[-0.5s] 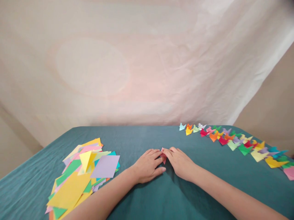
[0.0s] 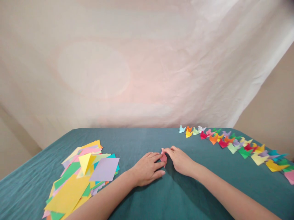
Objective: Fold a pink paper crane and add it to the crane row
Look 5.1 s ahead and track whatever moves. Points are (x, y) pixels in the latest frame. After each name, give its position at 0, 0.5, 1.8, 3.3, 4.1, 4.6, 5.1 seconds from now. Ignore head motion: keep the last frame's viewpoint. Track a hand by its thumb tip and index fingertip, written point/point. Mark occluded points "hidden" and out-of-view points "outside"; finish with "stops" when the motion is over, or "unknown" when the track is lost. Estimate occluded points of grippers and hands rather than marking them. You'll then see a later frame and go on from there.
left hand: (165, 174)/(167, 166) (164, 173)/(167, 165) (163, 179)/(167, 166) (163, 172)/(166, 162) (161, 168)/(165, 161) (160, 165)/(163, 158) (160, 167)/(165, 157)
right hand: (173, 159)/(162, 152) (175, 165)/(162, 159) (181, 159)/(166, 154) (176, 166)/(163, 156) (175, 168)/(162, 157) (174, 168)/(161, 160) (174, 168)/(161, 160)

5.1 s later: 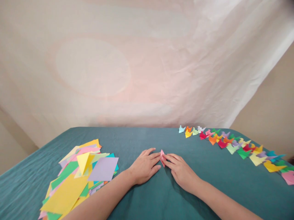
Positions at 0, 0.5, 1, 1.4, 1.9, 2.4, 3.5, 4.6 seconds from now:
left hand: (160, 167)/(165, 157) (162, 167)/(166, 158) (163, 159)/(166, 152) (162, 158)/(165, 152) (162, 158)/(163, 149) (164, 164)/(160, 154) (167, 162)/(166, 150) (170, 160)/(165, 159)
right hand: (173, 168)/(161, 160) (173, 168)/(162, 163) (172, 168)/(162, 164) (172, 170)/(162, 167) (174, 172)/(162, 170) (175, 169)/(162, 169) (164, 156)/(165, 151) (169, 155)/(169, 160)

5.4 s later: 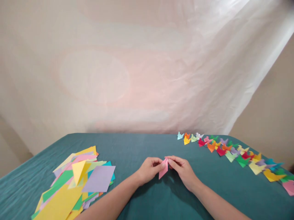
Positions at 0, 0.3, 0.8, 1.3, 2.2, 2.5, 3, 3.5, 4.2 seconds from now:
left hand: (167, 166)/(167, 171) (168, 167)/(167, 173) (168, 167)/(169, 171) (167, 165)/(169, 167) (167, 164)/(169, 166) (167, 163)/(168, 166) (166, 162)/(167, 165) (164, 158)/(166, 165) (167, 163)/(166, 164)
right hand: (169, 161)/(165, 160) (169, 163)/(166, 160) (169, 164)/(166, 163) (169, 164)/(167, 166) (169, 165)/(167, 167) (169, 166)/(167, 167) (168, 165)/(168, 167) (166, 166)/(166, 172) (168, 163)/(169, 170)

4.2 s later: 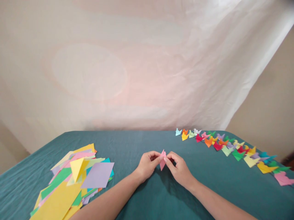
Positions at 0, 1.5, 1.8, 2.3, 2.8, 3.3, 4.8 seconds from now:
left hand: (164, 158)/(164, 159) (158, 160)/(159, 156) (158, 160)/(159, 159) (157, 160)/(159, 160) (157, 161)/(159, 162) (158, 166)/(156, 167) (159, 160)/(158, 163)
right hand: (166, 158)/(167, 165) (164, 161)/(165, 160) (163, 163)/(161, 164) (162, 168)/(158, 167) (170, 173)/(161, 177) (164, 168)/(159, 167) (162, 160)/(164, 163)

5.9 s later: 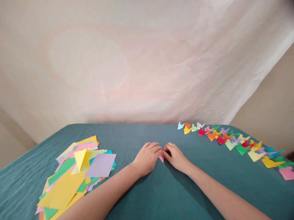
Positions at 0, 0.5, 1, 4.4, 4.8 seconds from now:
left hand: (159, 157)/(164, 154) (163, 169)/(164, 155) (164, 171)/(164, 155) (161, 164)/(163, 158) (160, 164)/(162, 158)
right hand: (163, 152)/(165, 155) (163, 151)/(165, 155) (169, 153)/(162, 154) (199, 197)/(187, 197) (170, 159)/(162, 156)

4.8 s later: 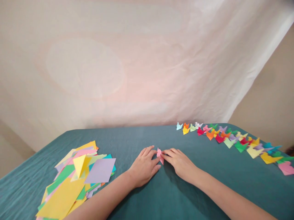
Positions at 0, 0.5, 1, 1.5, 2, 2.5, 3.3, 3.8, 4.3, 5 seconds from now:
left hand: (160, 166)/(162, 160) (158, 163)/(159, 162) (159, 164)/(163, 157) (158, 164)/(164, 158) (156, 160)/(152, 143) (160, 161)/(155, 146) (158, 156)/(157, 149) (161, 163)/(161, 153) (157, 162)/(160, 162) (158, 166)/(159, 167)
right hand: (170, 160)/(162, 159) (169, 161)/(162, 160) (169, 158)/(163, 157) (164, 157)/(165, 159) (163, 157)/(163, 161) (160, 161)/(161, 163) (162, 161)/(164, 164) (170, 159)/(168, 162) (166, 163)/(166, 167) (166, 165)/(165, 168)

